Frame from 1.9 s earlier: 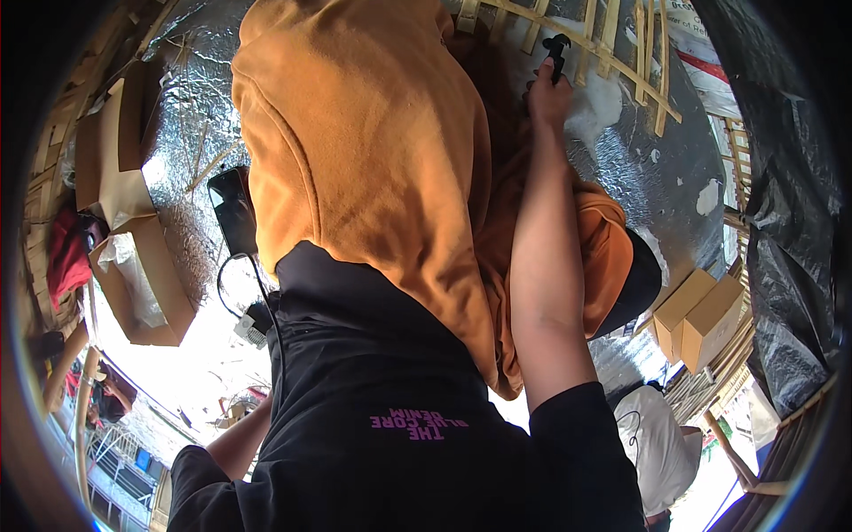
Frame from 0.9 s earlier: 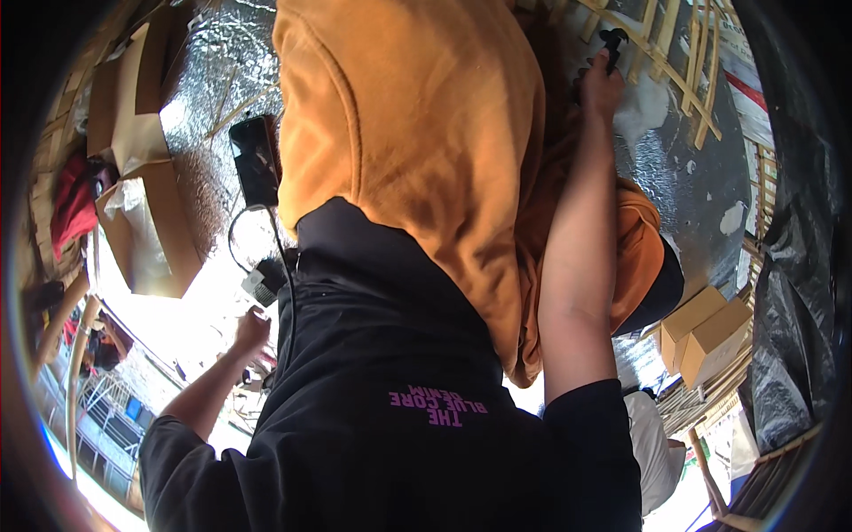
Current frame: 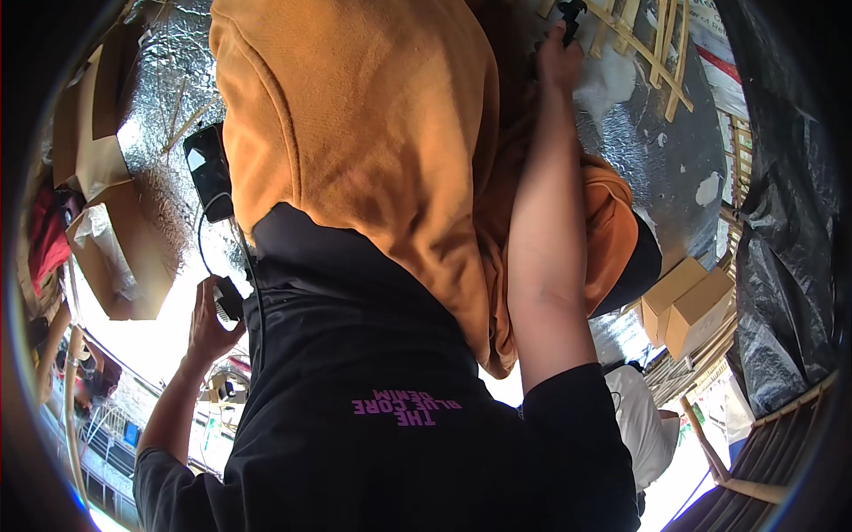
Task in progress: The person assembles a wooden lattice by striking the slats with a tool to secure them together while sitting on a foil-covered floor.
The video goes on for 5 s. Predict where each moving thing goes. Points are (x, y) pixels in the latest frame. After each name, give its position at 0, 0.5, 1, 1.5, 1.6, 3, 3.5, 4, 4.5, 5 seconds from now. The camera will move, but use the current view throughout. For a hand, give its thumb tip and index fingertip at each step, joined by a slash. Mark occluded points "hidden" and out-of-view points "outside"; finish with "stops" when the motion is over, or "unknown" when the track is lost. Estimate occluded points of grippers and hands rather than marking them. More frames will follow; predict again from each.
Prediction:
black multi-tool hammer: (568, 24) (568, 24) (568, 24) (566, 23) (564, 22) (597, 10) (566, 12) (571, 7) (576, 1) (623, 14)
left hand: (242, 317)/(220, 277) (256, 311)/(229, 280) (258, 311)/(227, 277) (258, 311)/(227, 277) (256, 312)/(225, 276) (530, 12)/outside outside (511, 26)/outside (518, 25)/outside (527, 20)/outside
right hand: (556, 20)/(552, 35) (554, 21)/(549, 38) (554, 22)/(548, 38) (553, 21)/(547, 36) (550, 20)/(545, 35) (581, 9)/(591, 15) (555, 17)/(563, 27) (560, 12)/(581, 18) (558, 10)/(583, 16) (584, 4)/(607, 17)

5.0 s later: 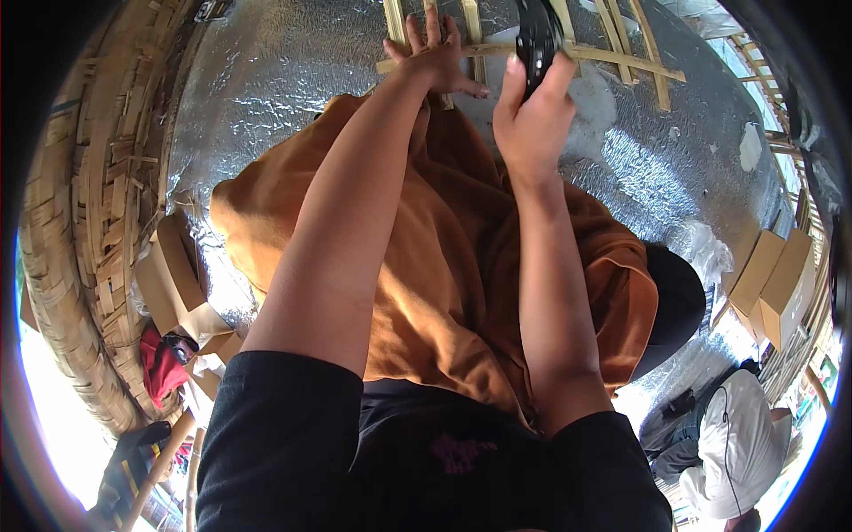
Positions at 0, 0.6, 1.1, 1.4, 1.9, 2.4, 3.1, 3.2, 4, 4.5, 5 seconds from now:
black multi-tool hammer: (538, 40) (505, 51) (532, 38) (504, 53) (520, 58) (510, 59) (565, 64) (517, 67) (565, 35) (524, 35) (508, 44)
left hand: (484, 89)/(457, 24) (481, 96)/(462, 33) (470, 89)/(446, 18) (472, 89)/(445, 19) (469, 85)/(442, 18) (462, 81)/(441, 16) (467, 93)/(440, 19) (468, 88)/(441, 14) (473, 102)/(436, 15) (463, 97)/(438, 19) (465, 91)/(431, 12)
right hand: (497, 61)/(528, 55) (491, 74)/(520, 70) (498, 60)/(530, 58) (492, 72)/(516, 74) (494, 68)/(516, 77) (486, 69)/(502, 81) (539, 51)/(551, 62) (510, 66)/(534, 80) (525, 35)/(541, 53) (495, 50)/(521, 53) (478, 68)/(511, 67)

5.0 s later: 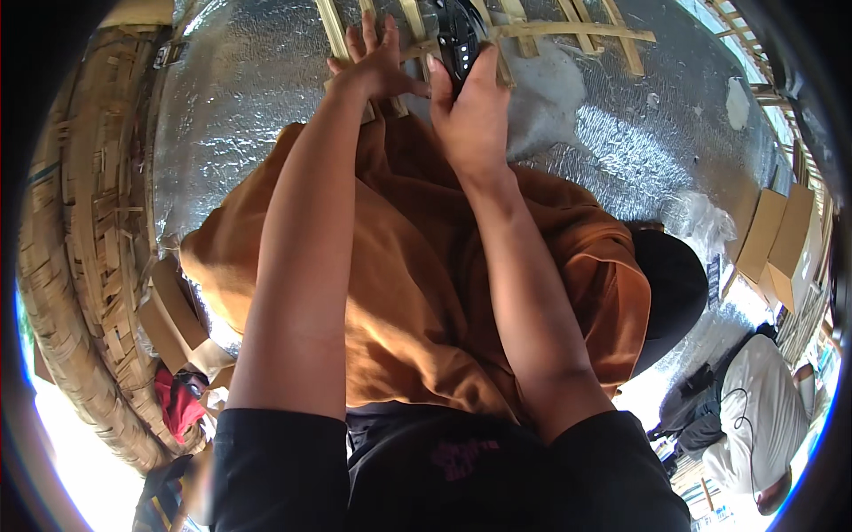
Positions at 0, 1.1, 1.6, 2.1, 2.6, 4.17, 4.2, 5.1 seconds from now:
black multi-tool hammer: (459, 37) (466, 39) (553, 7) hidden outside (568, 63) (564, 67) (624, 25)
left hand: (432, 93)/(385, 18) (442, 96)/(398, 17) (453, 90)/(403, 16) (455, 89)/(406, 19) (445, 90)/(398, 19) unknown
right hand: (431, 69)/(468, 62) (443, 77)/(470, 79) (515, 1)/(543, 24) unknown

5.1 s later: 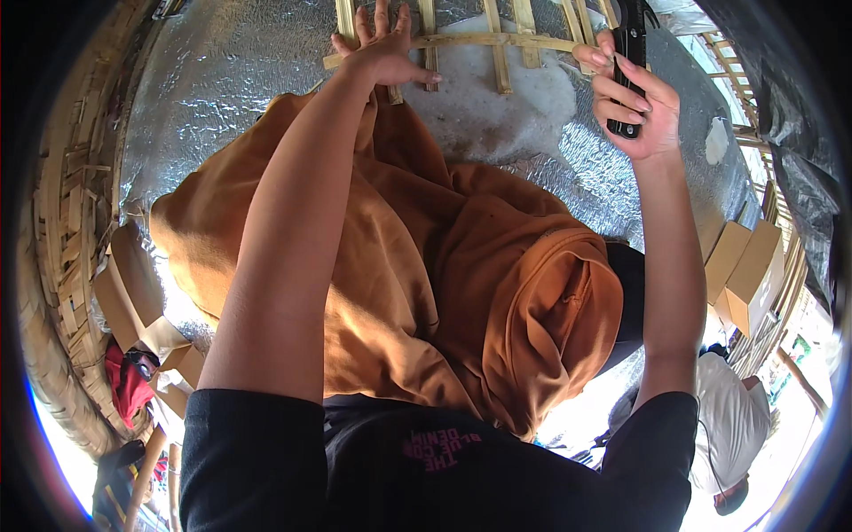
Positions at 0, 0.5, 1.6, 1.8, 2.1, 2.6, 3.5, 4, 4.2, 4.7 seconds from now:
black multi-tool hammer: (630, 56) (625, 62) (613, 59) (618, 60) (626, 61) (601, 60) (568, 87) (621, 39) (559, 71) (574, 55)
right hand: (621, 59)/(611, 51) (649, 37)/(612, 64) (628, 28)/(608, 69) (632, 30)/(614, 70) (640, 30)/(622, 71) (612, 30)/(588, 56) (543, 85)/(552, 94) (571, 36)/(582, 58) (547, 81)/(565, 89) (551, 65)/(567, 65)

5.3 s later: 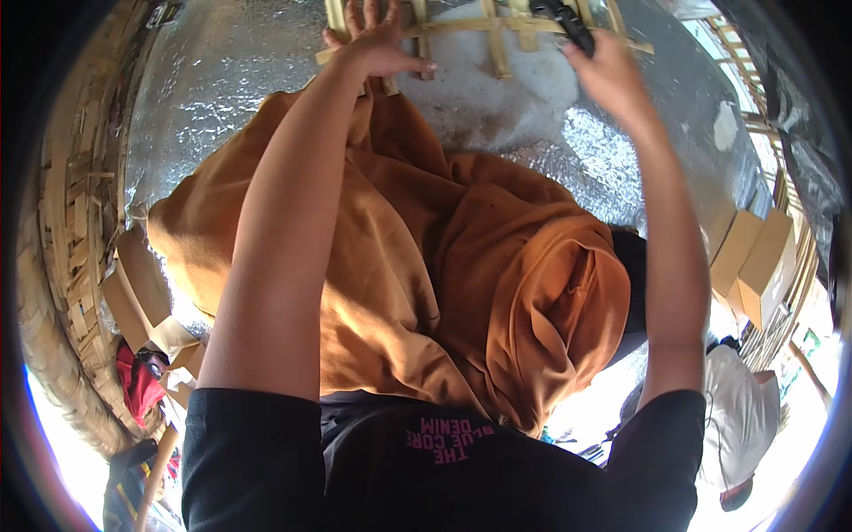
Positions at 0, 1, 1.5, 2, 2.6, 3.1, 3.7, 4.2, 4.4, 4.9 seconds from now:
black multi-tool hammer: (572, 27) (563, 39) (552, 47) (691, 19) (637, 9) (648, 11) (632, 10) (567, 30) (654, 26) (672, 15)
right hand: (559, 40)/(574, 44) (570, 42)/(588, 33) (567, 65)/(575, 52) (664, 19)/(672, 15) (609, 7)/(616, 15) (615, 10)/(624, 25) (618, 8)/(623, 12) (601, 20)/(609, 27) (654, 16)/(646, 21) (654, 23)/(649, 25)

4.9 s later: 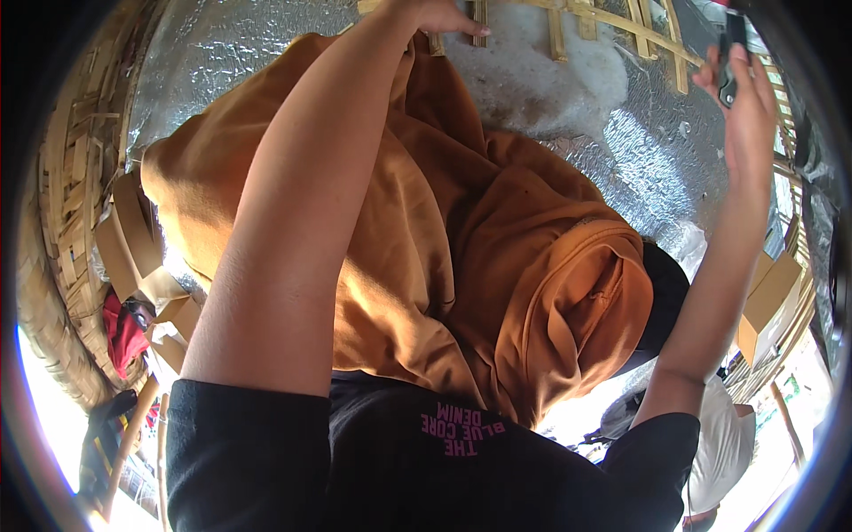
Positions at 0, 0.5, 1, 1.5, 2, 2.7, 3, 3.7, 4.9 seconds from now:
black multi-tool hammer: (732, 43) (684, 19) (645, 37) (708, 33) (733, 36) (620, 38) (617, 31) (612, 55) (670, 30)
right hand: (714, 45)/(707, 45) (663, 21)/(672, 24) (651, 33)/(663, 36) (705, 45)/(695, 53) (719, 44)/(711, 42) (620, 57)/(628, 49) (615, 54)/(623, 47) (592, 59)/(601, 67) (635, 26)/(649, 29)

